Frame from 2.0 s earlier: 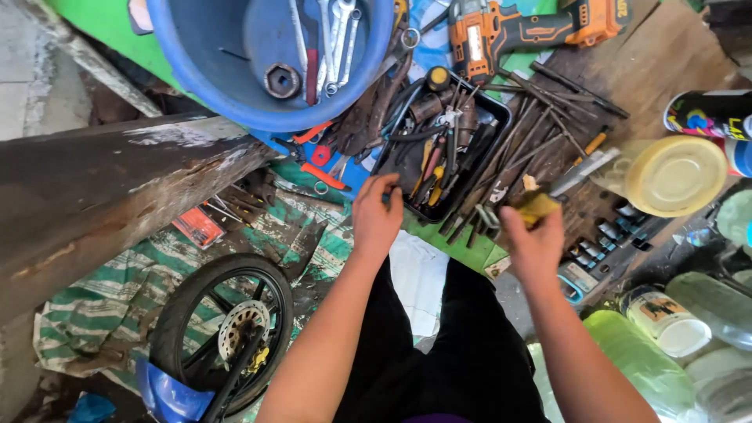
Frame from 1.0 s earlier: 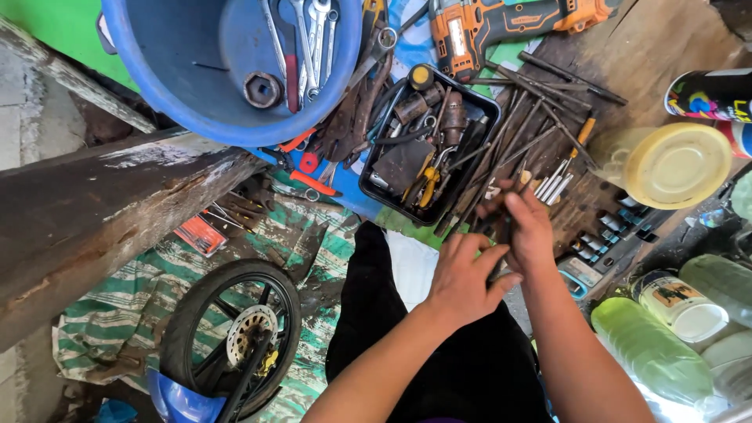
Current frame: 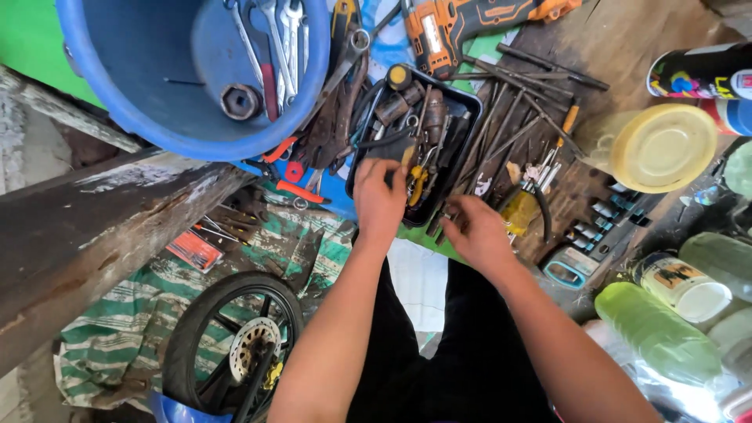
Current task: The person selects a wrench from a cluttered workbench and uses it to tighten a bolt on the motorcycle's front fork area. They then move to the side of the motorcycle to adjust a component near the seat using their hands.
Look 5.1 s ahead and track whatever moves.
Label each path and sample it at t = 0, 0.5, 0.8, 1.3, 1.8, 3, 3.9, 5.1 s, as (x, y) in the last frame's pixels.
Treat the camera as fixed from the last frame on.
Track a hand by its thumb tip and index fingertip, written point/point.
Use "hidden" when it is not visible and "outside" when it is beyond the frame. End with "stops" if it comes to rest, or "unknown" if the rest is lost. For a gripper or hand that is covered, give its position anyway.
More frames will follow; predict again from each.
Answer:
gray sandpaper piece: (389, 153) (428, 219) (443, 194) (450, 176) (453, 179) (440, 182) (446, 168) hidden
blue bucket with wrenches: (195, 56) (195, 56) (195, 56) (169, 34) (154, 26) (121, 24) stops
dark hex key set in black holder: hidden hidden hidden hidden hidden (328, 116) (348, 111) (330, 208)
long rusty pliers: (343, 108) (343, 108) (343, 108) (343, 108) (343, 108) (317, 74) (285, 66) (285, 66)
left hand: (398, 167)/(398, 167) (446, 254)/(440, 245) (310, 176)/(314, 174) (245, 130)/(225, 133) (240, 126)/(217, 130) (290, 130)/(285, 92) (333, 137)/(329, 117) (305, 224)/(307, 199)
right hand: (444, 223)/(448, 203) (438, 223)/(435, 203) (454, 193)/(460, 168) (449, 185)/(468, 152) (449, 185)/(463, 156) (440, 187)/(447, 159) (403, 192)/(404, 171) (357, 195)/(347, 169)

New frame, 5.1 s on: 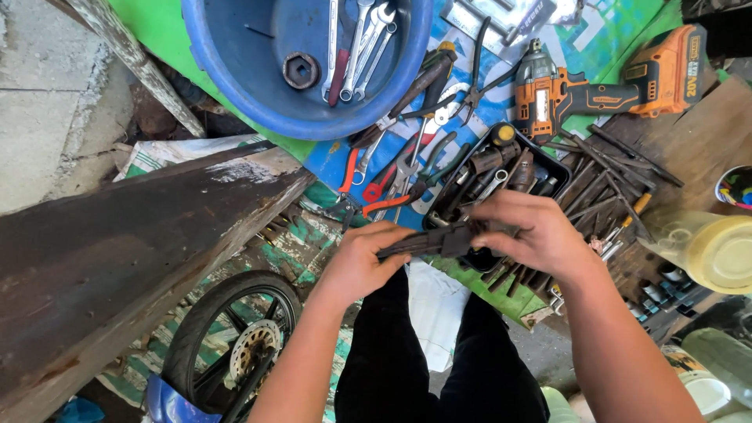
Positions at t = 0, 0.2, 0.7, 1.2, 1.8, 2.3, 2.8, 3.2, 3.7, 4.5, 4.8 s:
dark hex key set in black holder: (432, 243) (437, 241) (429, 257) (431, 265) (403, 234) (417, 171) (419, 184) (419, 184) hidden hidden hidden
long dark hex key: hidden hidden hidden (479, 259) (565, 189) (564, 257) outside outside outside outside hidden
left hand: (407, 253)/(417, 231) (414, 253)/(419, 232) (403, 272)/(407, 251) (404, 276)/(409, 258) (382, 253)/(382, 235) (416, 205)/(404, 181) outside outside outside outside outside
right hand: (473, 240)/(467, 214) (469, 216)/(470, 210) (480, 263)/(474, 239) (491, 252)/(484, 250) (587, 185)/(590, 183) (614, 256)/(616, 252) outside/(631, 392) outside outside outside outside

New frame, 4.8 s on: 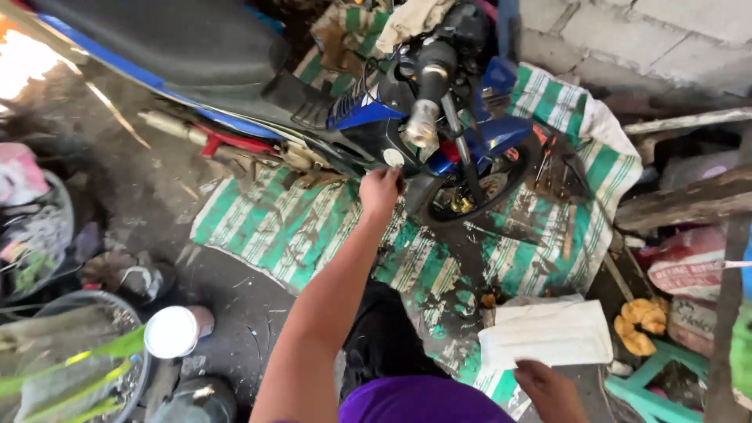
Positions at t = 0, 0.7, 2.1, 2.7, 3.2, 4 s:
left hand: (395, 167)/(400, 189) (391, 110)/(398, 120) (399, 126)/(402, 121) (402, 90)/(395, 106) (361, 99)/(359, 102) (370, 140)/(371, 145)
right hand: (517, 373)/(517, 365) (460, 320)/(465, 322) (422, 288)/(425, 289) (407, 241)/(411, 241) (363, 165)/(371, 169) (392, 122)/(394, 130)

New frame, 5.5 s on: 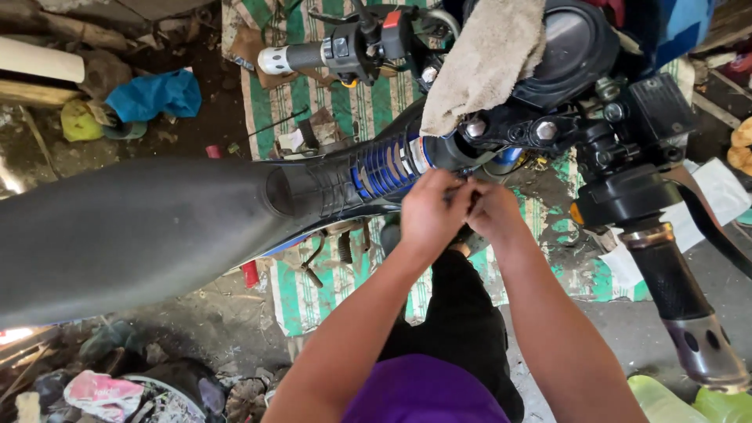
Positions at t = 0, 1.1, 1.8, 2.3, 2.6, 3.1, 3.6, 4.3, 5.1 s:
long dark hex key: (461, 188) (450, 207) (482, 212) (478, 209) (478, 208) (480, 210) stops
left hand: (473, 185)/(459, 187) (422, 202)/(419, 200) (468, 182)/(468, 183) (469, 179)/(473, 184) (466, 178)/(472, 181) (482, 183)/(475, 183) stops
right hand: (484, 182)/(479, 184) (474, 204)/(472, 204) (500, 229)/(492, 228) (493, 230)/(479, 230) (493, 230)/(479, 225) (479, 231)/(486, 222) (503, 234)/(479, 234) (486, 241)/(462, 238) (482, 232)/(490, 232)

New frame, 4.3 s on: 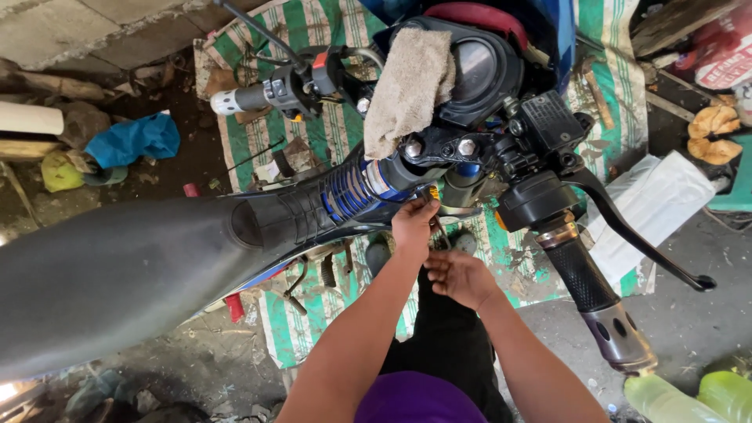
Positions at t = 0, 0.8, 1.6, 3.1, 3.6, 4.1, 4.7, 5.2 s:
right hand: (448, 254)/(426, 253) (443, 246)/(452, 245) (440, 268)/(430, 257) (469, 243)/(435, 247) (427, 252)/(445, 249) (446, 244)/(448, 253) (439, 260)/(446, 253) (449, 247)/(427, 260)

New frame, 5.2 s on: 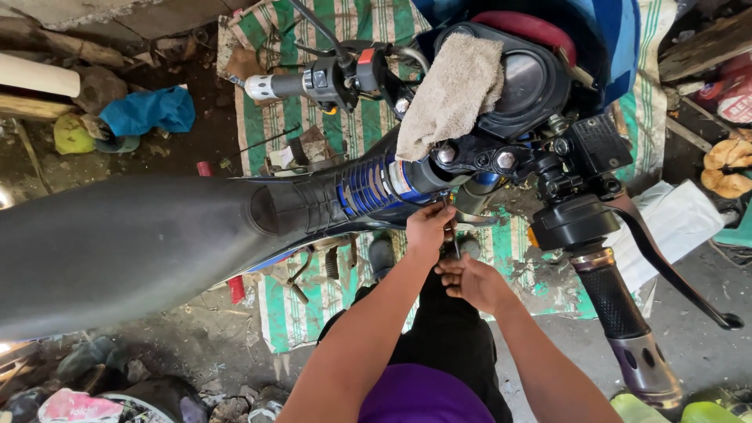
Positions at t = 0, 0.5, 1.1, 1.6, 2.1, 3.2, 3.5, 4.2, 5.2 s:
right hand: (464, 253)/(440, 264) (450, 258)/(465, 256) (469, 259)/(453, 257) (444, 261)/(454, 243) (462, 258)/(473, 260) (458, 258)/(442, 254) (463, 259)/(465, 243) (445, 261)/(458, 257) (454, 262)/(466, 258)

